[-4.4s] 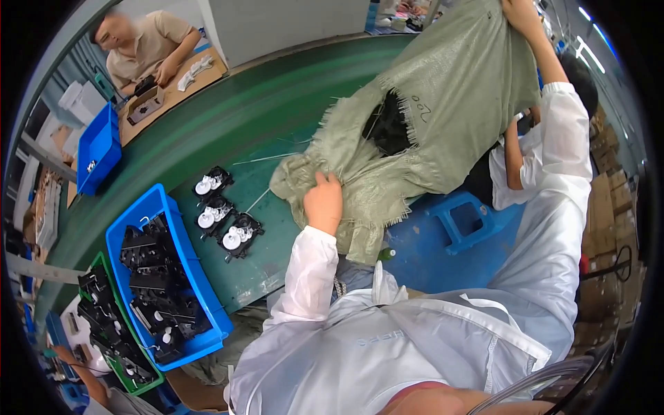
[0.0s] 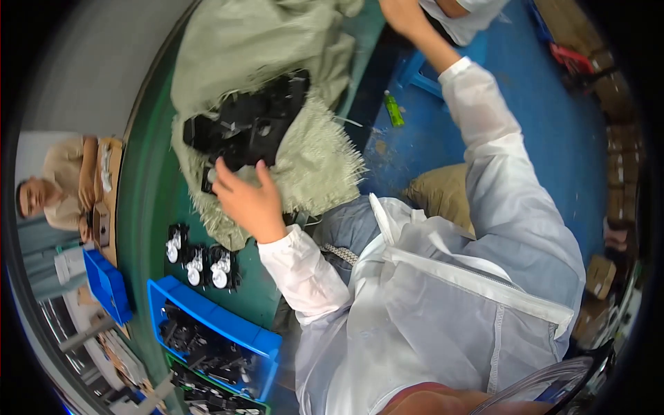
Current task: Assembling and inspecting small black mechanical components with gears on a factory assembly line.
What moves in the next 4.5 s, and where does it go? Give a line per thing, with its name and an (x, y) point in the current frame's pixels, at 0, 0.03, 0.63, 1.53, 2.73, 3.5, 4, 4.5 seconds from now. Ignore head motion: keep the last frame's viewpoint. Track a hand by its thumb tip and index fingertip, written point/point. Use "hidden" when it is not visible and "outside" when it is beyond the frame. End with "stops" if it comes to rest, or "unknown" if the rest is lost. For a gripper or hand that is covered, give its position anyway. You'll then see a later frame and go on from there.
green woven sack: (268, 93) (270, 93) (297, 63) stops
left hand: (262, 164)/(225, 155) (261, 165)/(223, 156) (239, 176)/(203, 179) (321, 160)/(299, 128) (306, 173)/(298, 131) (301, 175)/(296, 130) (309, 165)/(301, 125) (347, 139)/(325, 108)
right hand: (365, 16)/(362, 15) (375, 27)/(371, 26) (387, 199)/(385, 201) (371, 224)/(373, 222) (364, 229)/(369, 229) (369, 230)/(369, 229) (376, 235)/(379, 235) (427, 191)/(433, 186)

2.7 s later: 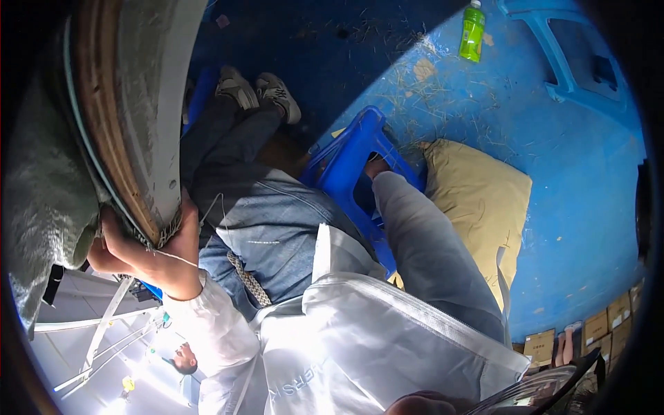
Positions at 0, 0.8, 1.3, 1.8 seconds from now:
left hand: (176, 191)/(105, 201) (172, 193)/(102, 203) (183, 176)/(114, 169) (230, 160)/(144, 117)
right hand: (359, 153)/(368, 151) (364, 156)/(368, 151) (361, 178)/(368, 174) (449, 179)/(463, 174)

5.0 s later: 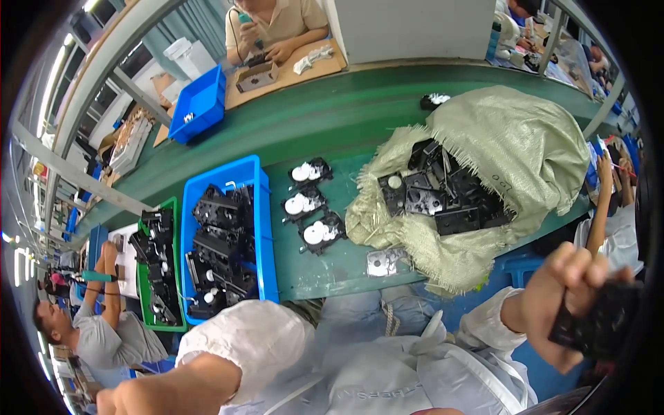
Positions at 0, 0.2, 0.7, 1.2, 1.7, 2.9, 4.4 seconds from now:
black plastic cover: (600, 320) (560, 219) (558, 226) (504, 248) (511, 269) (470, 167) (445, 203)
black housing with white gears: (435, 102) (435, 102) (435, 102) (406, 97) (390, 98) hidden (408, 208)
right hand: (565, 381)/(624, 266) (562, 256)/(575, 187) (562, 233)/(554, 211) (492, 256)/(517, 230) (496, 279)/(504, 263) (481, 176)/(442, 154) (449, 216)/(433, 203)

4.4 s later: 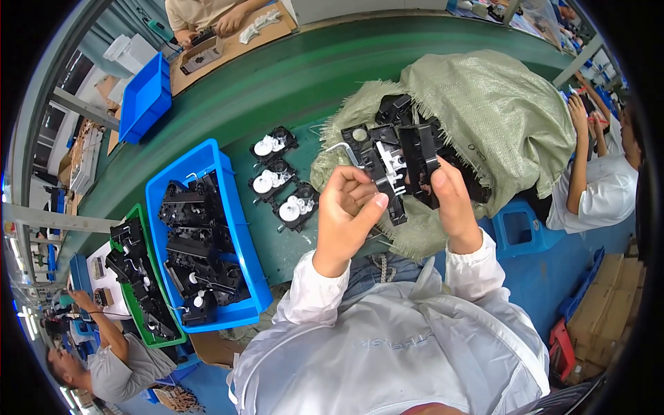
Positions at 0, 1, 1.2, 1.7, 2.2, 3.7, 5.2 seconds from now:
black plastic cover: (421, 161) (406, 170) (400, 165) (404, 176) (411, 200) (132, 246) hidden
black housing with white gears: (384, 176) (384, 177) (381, 171) (385, 169) (397, 186) (122, 243) hidden
black plastic cover: (360, 229) (360, 229) (360, 229) (360, 229) (360, 229) (360, 229) (471, 183)
left hand: (381, 202)/(366, 182) (387, 202)/(366, 178) (391, 203)/(366, 168) (399, 211)/(370, 167) (393, 223)/(380, 185) (153, 250)/(142, 249) (350, 59)/(344, 62)
right hand: (428, 176)/(408, 161) (408, 182)/(391, 157) (403, 179)/(395, 146) (416, 169)/(406, 137) (432, 187)/(404, 156) (370, 225)/(356, 204) (488, 184)/(471, 160)

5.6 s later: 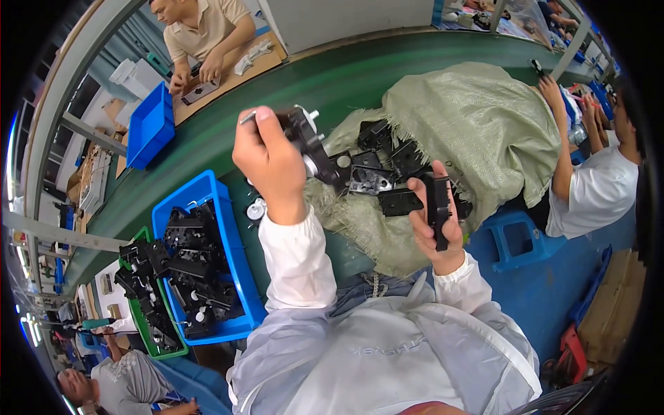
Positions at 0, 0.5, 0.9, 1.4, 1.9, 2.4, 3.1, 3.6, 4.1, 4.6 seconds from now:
black plastic cover: (438, 211) (376, 195) (365, 197) (396, 190) (358, 186) (369, 216) (395, 220) (309, 232) (136, 241) (158, 232)
black housing with white gears: (309, 145) (336, 201) (338, 205) (390, 159) (359, 182) (366, 203) (391, 214) (303, 229) (130, 238) (154, 228)
left hand: (267, 111)/(279, 115) (300, 157)/(314, 166) (304, 165)/(317, 174) (346, 172)/(349, 175) (365, 225)/(321, 185) (361, 234)/(340, 210) (376, 246)/(361, 219) (309, 259)/(282, 238) (141, 238)/(132, 227) (159, 224)/(147, 211)
right hand: (466, 206)/(436, 164) (385, 190)/(366, 151) (371, 189)/(351, 151) (399, 175)/(380, 148) (372, 192)/(356, 157) (379, 189)/(353, 178) (403, 181)/(390, 194) (344, 182)/(326, 192) (351, 210)/(340, 215) (386, 214)/(382, 214)

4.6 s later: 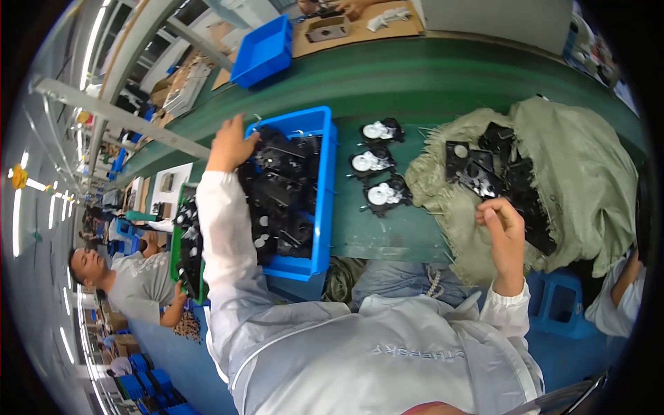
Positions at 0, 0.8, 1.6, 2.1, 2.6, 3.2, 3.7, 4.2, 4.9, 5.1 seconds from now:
black plastic cover: (480, 181) (485, 173) (450, 198) (444, 202) (440, 207) (437, 209) (439, 210) (454, 207) (507, 224) (512, 235)
black housing with white gears: (386, 194) (386, 194) (377, 199) (410, 207) (418, 209) (418, 211) (424, 210) (440, 205) (490, 217) (496, 226)
black housing with white gears: hidden (517, 96) (517, 96) (517, 96) (517, 96) (517, 96) (517, 96) (517, 96) (402, 87) (421, 84)
left hand: (255, 139)/(245, 123) (361, 209)/(359, 198) (365, 186)/(364, 180) (394, 178)/(396, 174) (401, 177)/(402, 174) (402, 179)/(401, 174) (405, 179)/(405, 175) (426, 171)/(426, 166) (395, 99)/(378, 82) (410, 98)/(391, 71)
right hand: (487, 218)/(482, 216) (481, 193)/(485, 158) (449, 216)/(461, 163) (445, 194)/(448, 159) (444, 195)/(437, 164) (444, 195)/(432, 165) (444, 192)/(430, 169) (456, 189)/(447, 161) (518, 212)/(503, 178) (522, 221)/(506, 186)

